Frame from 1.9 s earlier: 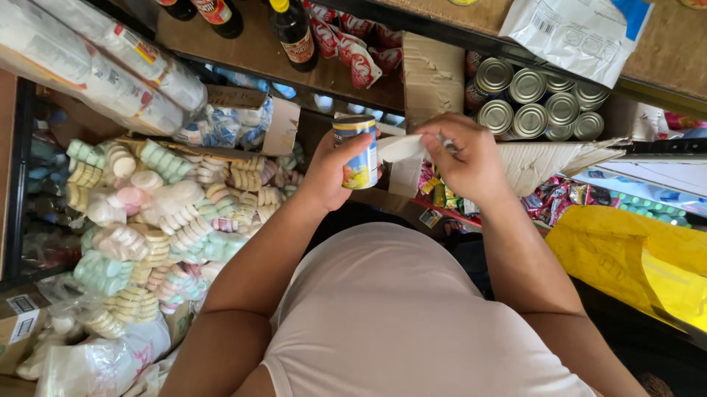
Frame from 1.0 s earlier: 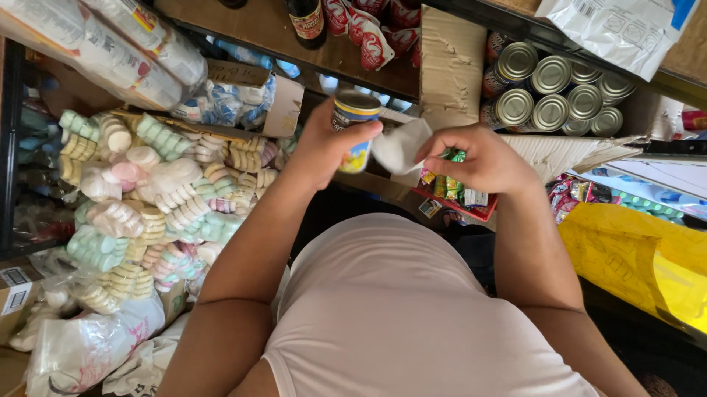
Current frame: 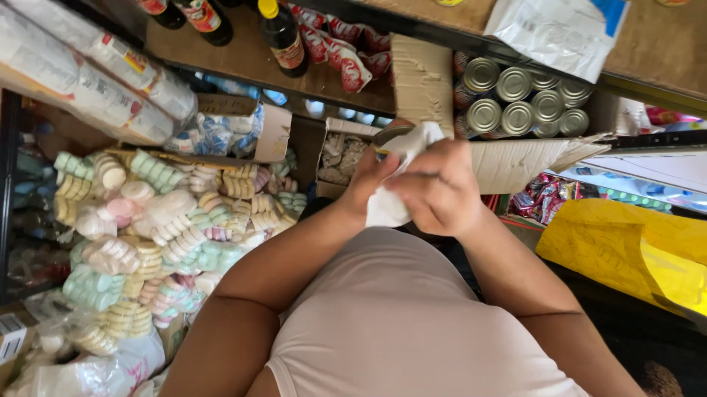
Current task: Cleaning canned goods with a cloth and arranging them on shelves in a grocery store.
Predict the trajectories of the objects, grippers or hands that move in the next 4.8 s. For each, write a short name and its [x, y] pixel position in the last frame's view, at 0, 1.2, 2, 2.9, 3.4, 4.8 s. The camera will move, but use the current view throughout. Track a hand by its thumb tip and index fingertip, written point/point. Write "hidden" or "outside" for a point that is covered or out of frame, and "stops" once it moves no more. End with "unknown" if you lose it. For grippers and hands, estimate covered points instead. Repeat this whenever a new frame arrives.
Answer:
blue-labelled meat loaf can: [387, 149] [384, 145] [346, 144] [324, 130] [337, 118] [357, 88]
white cleaning wipe: [400, 171] [372, 126] [347, 110] [341, 102] [336, 87] [309, 109]
left hand: [388, 153]/[417, 130] [368, 82]/[425, 91] [336, 89]/[392, 111] [320, 74]/[367, 105] [313, 88]/[378, 80] [316, 38]/[367, 71]
right hand: [406, 206]/[388, 186] [388, 127]/[391, 88] [349, 107]/[358, 83] [337, 113]/[350, 90] [351, 111]/[376, 43] [324, 136]/[308, 119]

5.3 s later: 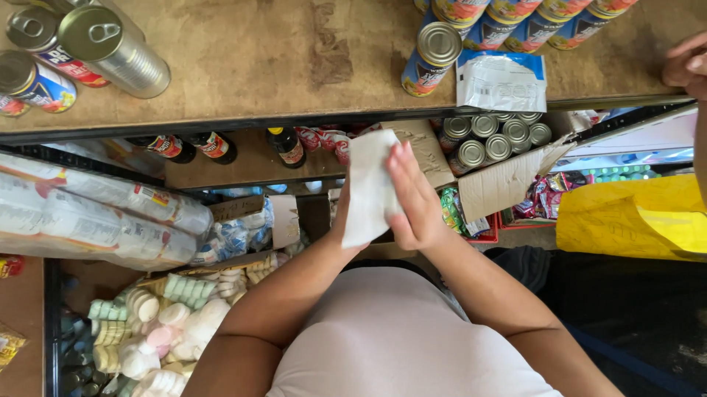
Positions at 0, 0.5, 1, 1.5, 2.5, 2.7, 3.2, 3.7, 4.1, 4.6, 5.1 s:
blue-labelled meat loaf can: [372, 182] [420, 162] [445, 162] [441, 189] [426, 166] [455, 159] [444, 168] [420, 140] [419, 147] [429, 149] [459, 177]
white cleaning wipe: [370, 185] [413, 166] [447, 167] [449, 192] [436, 204] [470, 191] [466, 172] [434, 177] [447, 157] [451, 162] [487, 170]
left hand: [358, 162]/[403, 158] [391, 171]/[409, 129] [417, 151]/[444, 128] [433, 192]/[438, 109] [408, 148]/[445, 132] [435, 166]/[446, 133] [468, 195]/[452, 139] [396, 139]/[409, 135] [404, 148]/[416, 141] [418, 158]/[418, 136] [465, 197]/[446, 150]
right hand: [391, 212]/[390, 159] [419, 190]/[459, 134] [431, 172]/[467, 151] [426, 180]/[447, 150] [439, 198]/[449, 169] [463, 189]/[468, 163] [479, 168]/[464, 158] [445, 209]/[453, 150] [453, 183]/[462, 123] [457, 188]/[481, 136] [492, 159]/[470, 112]

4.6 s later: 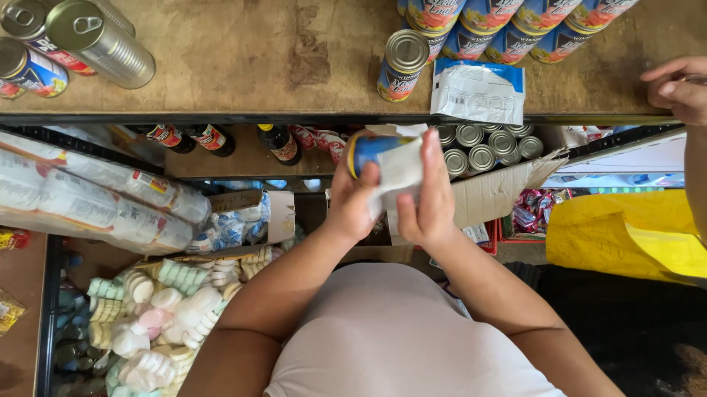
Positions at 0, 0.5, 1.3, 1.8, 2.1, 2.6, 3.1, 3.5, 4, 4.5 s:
blue-labelled meat loaf can: [381, 157] [405, 186] [398, 180] [380, 167] [375, 165] [371, 167] [379, 208] [380, 195] [384, 190] [334, 129]
white cleaning wipe: [398, 171] [438, 181] [420, 209] [386, 174] [389, 171] [374, 159] [392, 198] [382, 178] [395, 183] [380, 181]
left hand: [367, 165]/[374, 143] [408, 206]/[396, 158] [410, 210]/[394, 156] [390, 192]/[380, 142] [388, 187]/[376, 135] [365, 174]/[373, 136] [373, 187]/[400, 165] [377, 184]/[400, 155] [372, 193]/[396, 145] [326, 112]/[331, 103]
right hand: [404, 197]/[426, 146] [439, 170]/[428, 122] [432, 191]/[426, 166] [403, 215]/[405, 152] [403, 195]/[411, 138] [378, 196]/[386, 145] [397, 194]/[380, 161] [390, 194]/[382, 167] [411, 185]/[415, 146] [392, 184]/[380, 165]

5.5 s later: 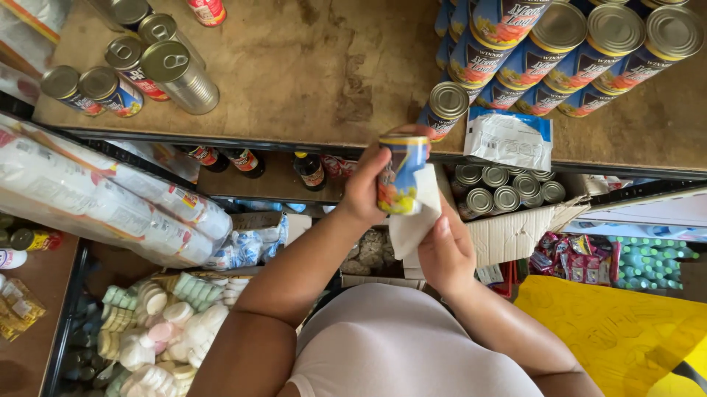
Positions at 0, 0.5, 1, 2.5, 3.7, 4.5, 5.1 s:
blue-labelled meat loaf can: [401, 174] [414, 187] [403, 182] [358, 25] outside outside hidden
white cleaning wipe: [416, 215] [417, 224] [417, 211] [439, 235] [465, 242] [483, 227] [475, 209]
blue-labelled meat loaf can: [442, 111] [442, 111] [442, 111] [442, 111] [442, 111] [442, 111] [429, 134]
left hand: [383, 149]/[421, 127] [410, 175]/[425, 148] [391, 174]/[405, 143] [361, 33]/outside outside [448, 101]/[419, 52] [445, 156]/[452, 126]
right hand: [444, 217]/[432, 187] [441, 193]/[423, 165] [437, 201]/[414, 191] [465, 224]/[457, 222] [491, 235]/[483, 231] [516, 215]/[507, 209] [505, 194]/[500, 187]

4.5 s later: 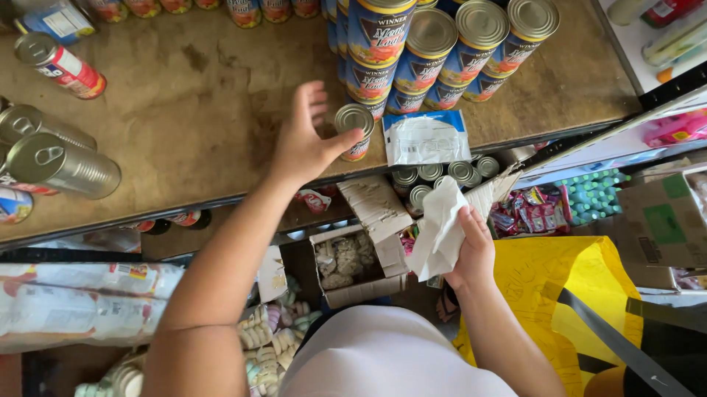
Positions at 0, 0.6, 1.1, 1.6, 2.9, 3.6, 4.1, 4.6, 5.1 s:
white cleaning wipe: [439, 229] [425, 218] [389, 232] [395, 227] [363, 276] [339, 273] [346, 304] [326, 305] [314, 299]
blue-labelled meat loaf can: [353, 131] [351, 170] [354, 245] [359, 249] [350, 251] [329, 252] [332, 290] [319, 299] [311, 300]
left hand: [360, 129]/[320, 84] [373, 186]/[370, 156] [366, 266]/[384, 219] [367, 276]/[380, 240] [334, 258]/[350, 219] [304, 263]/[335, 219] [306, 250]/[351, 274] [291, 261]/[352, 261] [287, 269]/[335, 278]
right hand: [465, 210]/[455, 206] [447, 195]/[440, 189] [401, 217]/[390, 205] [406, 232]/[389, 216] [381, 280]/[373, 228] [354, 291]/[351, 241] [340, 305]/[332, 261] [320, 308]/[324, 280] [310, 293]/[317, 269]

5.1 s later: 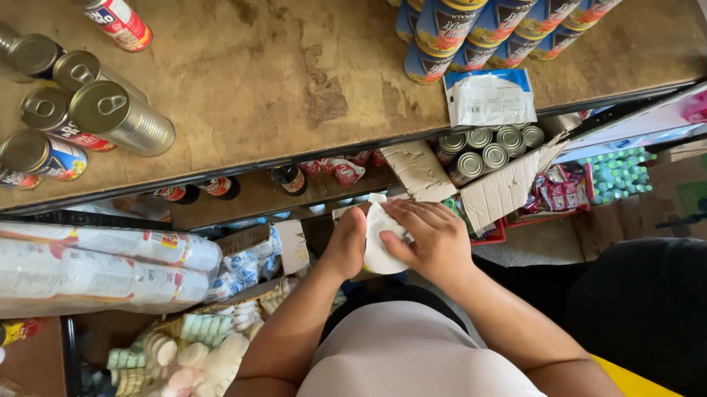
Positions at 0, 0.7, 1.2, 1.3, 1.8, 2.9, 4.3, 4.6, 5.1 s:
white cleaning wipe: [383, 237] [426, 229] [480, 210] [489, 215] [484, 280] [485, 273] [477, 253] [474, 239] [483, 248]
blue-labelled meat loaf can: [373, 243] [424, 223] [463, 208] [480, 223] [464, 261] [474, 264] [458, 255] [455, 249] [468, 246]
left hand: [353, 208]/[395, 223] [409, 197]/[415, 207] [488, 213]/[474, 197] [503, 228]/[491, 209] [465, 238]/[475, 247] [491, 256]/[484, 255] [462, 238]/[458, 238] [472, 255]/[464, 238] [476, 232]/[466, 238]
right hand: [380, 231]/[385, 208] [435, 214]/[420, 183] [487, 194]/[466, 166] [490, 193]/[461, 164] [492, 310]/[479, 283] [496, 273]/[495, 241] [479, 239]/[464, 203] [464, 225]/[441, 203] [482, 233]/[464, 201]

